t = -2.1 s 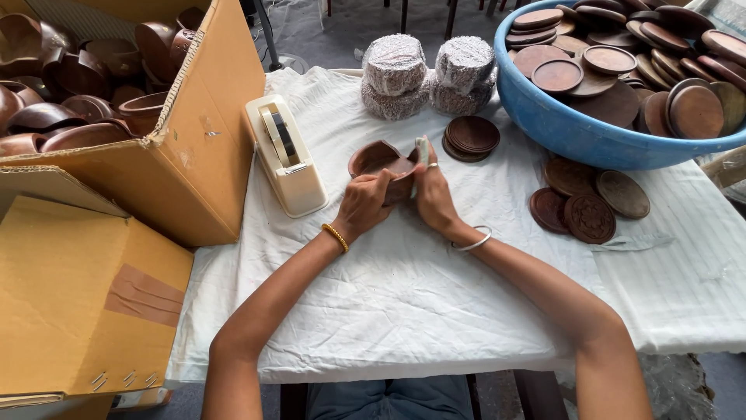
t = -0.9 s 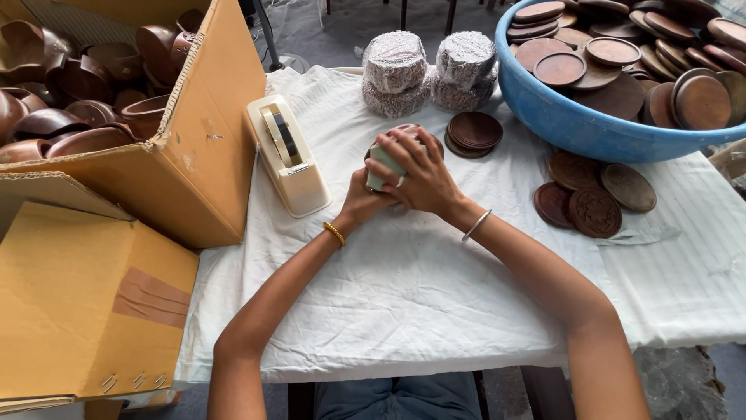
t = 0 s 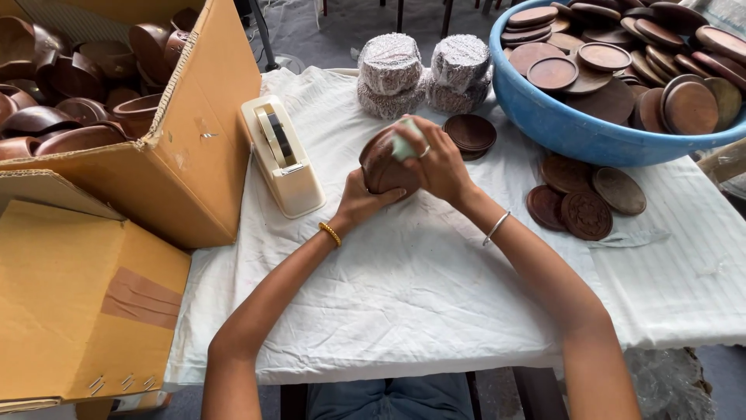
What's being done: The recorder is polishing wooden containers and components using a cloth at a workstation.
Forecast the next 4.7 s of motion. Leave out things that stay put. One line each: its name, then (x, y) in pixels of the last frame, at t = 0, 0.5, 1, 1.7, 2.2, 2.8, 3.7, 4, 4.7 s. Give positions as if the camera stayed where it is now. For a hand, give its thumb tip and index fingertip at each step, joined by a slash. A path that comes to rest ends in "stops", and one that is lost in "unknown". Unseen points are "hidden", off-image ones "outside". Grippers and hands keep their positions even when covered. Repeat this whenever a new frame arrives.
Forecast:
round dark wooden coaster holder: (392, 162) (390, 159) (391, 159) (387, 155) (377, 151) (382, 167) (376, 167) (375, 158) (381, 169)
pale green polishing cloth: (406, 140) (393, 153) (409, 137) (385, 159) (411, 154) (407, 141) (410, 160) (399, 169) (390, 178)
left hand: (402, 192)/(396, 167) (401, 189)/(396, 171) (401, 188)/(394, 166) (396, 188)/(390, 173) (381, 165)/(377, 152) (373, 164)/(379, 160) (363, 157)/(370, 155) (361, 156)/(368, 150) (376, 175)/(381, 168)
right hand: (401, 157)/(398, 125) (390, 170)/(380, 141) (404, 154)/(400, 122) (381, 185)/(364, 161) (407, 171)/(425, 129) (410, 153)/(403, 124) (394, 174)/(422, 135) (386, 184)/(415, 147) (388, 191)/(380, 159)

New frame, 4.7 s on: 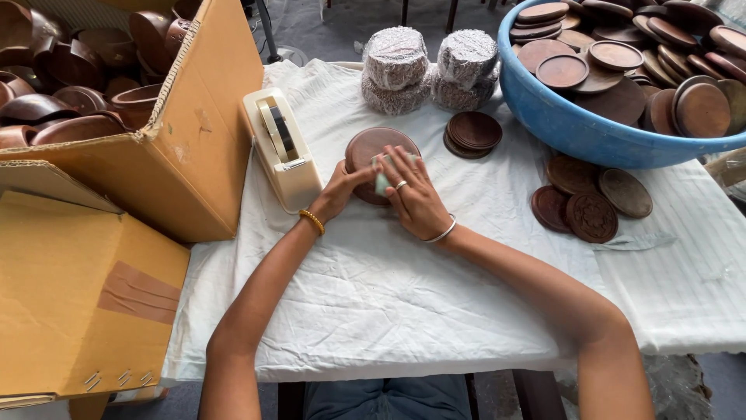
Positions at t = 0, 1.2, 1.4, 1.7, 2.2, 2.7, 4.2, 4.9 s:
round dark wooden coaster holder: (381, 166) (383, 171) (385, 170) (387, 170) (387, 170) (388, 169) (403, 169) (399, 169)
pale green polishing cloth: (390, 175) (389, 160) (402, 142) (388, 161) (377, 169) (396, 140) (392, 169) (400, 158)
left hand: (376, 171)/(381, 164) (381, 197)/(386, 177) (384, 200)/(387, 171) (381, 199)/(386, 178) (380, 201)/(387, 175) (395, 205)/(394, 167) (408, 208)/(395, 201) (408, 209)/(398, 190)
right hand: (388, 188)/(381, 155) (388, 172)/(370, 150) (405, 146)/(396, 133) (382, 178)/(365, 157) (379, 188)/(356, 165) (401, 161)/(387, 133) (381, 193)/(370, 158) (394, 177)/(384, 141)

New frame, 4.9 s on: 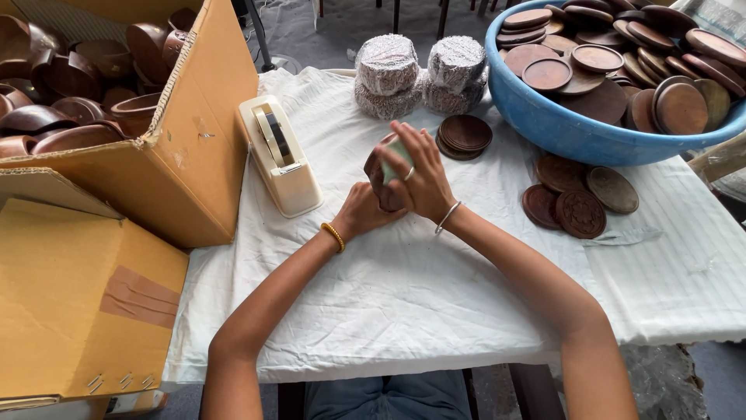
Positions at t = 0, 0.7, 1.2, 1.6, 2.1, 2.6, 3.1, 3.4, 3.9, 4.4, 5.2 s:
round dark wooden coaster holder: (395, 171) (390, 164) (382, 164) (383, 164) (384, 162) (398, 171) (383, 152) (380, 149) (398, 167) stops
pale green polishing cloth: (395, 160) (410, 138) (387, 165) (368, 181) (374, 179) (400, 169) (398, 164) (408, 161) (393, 178) (399, 158) (407, 135)
left hand: (405, 211)/(394, 193) (406, 205)/(399, 191) (394, 207)/(390, 164) (387, 200)/(379, 164) (389, 202)/(382, 162) (396, 203)/(396, 180) (364, 138)/(372, 132) (377, 160)/(395, 162) (371, 162)/(390, 173) (372, 165)/(393, 172) (367, 162)/(382, 185)
right hand: (390, 179)/(380, 144) (413, 137)/(404, 120) (388, 174)/(384, 144) (367, 201)/(348, 168) (373, 201)/(358, 168) (388, 151)/(382, 139) (392, 152)/(396, 118) (406, 156)/(421, 125) (391, 157)/(381, 149) (386, 179)/(388, 132) (404, 142)/(403, 116)

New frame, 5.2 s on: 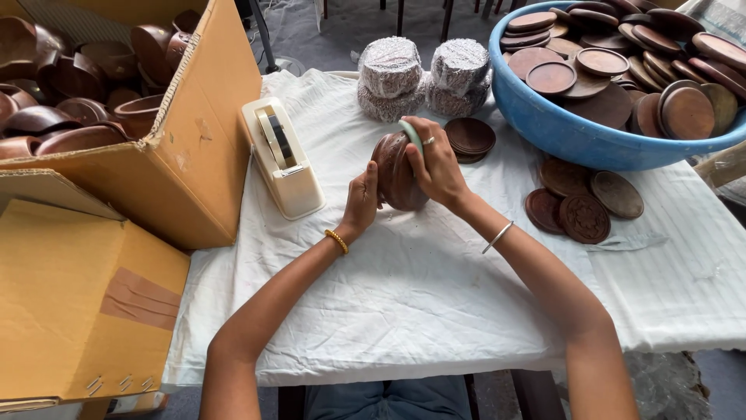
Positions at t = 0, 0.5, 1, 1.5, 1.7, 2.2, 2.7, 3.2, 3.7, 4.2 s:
round dark wooden coaster holder: (401, 171) (403, 165) (400, 170) (399, 162) (397, 159) (388, 158) stops
pale green polishing cloth: (411, 138) (386, 180) (411, 138) (382, 183) (380, 165) (394, 156) (398, 152) (401, 145) (395, 143) (384, 146)
left hand: (370, 164)/(385, 188) (367, 165)/(386, 174) (369, 161)/(385, 187) (356, 157)/(377, 179) (355, 158)/(376, 178) (349, 153)/(371, 175) stops
right hand: (409, 145)/(407, 118) (389, 217)/(365, 189) (411, 150)/(408, 117) (385, 215)/(364, 194) (379, 187)/(363, 162) (404, 171)/(394, 139) (409, 162)/(401, 131) (405, 157)/(407, 128) (400, 151)/(399, 123) (389, 158)/(381, 127)

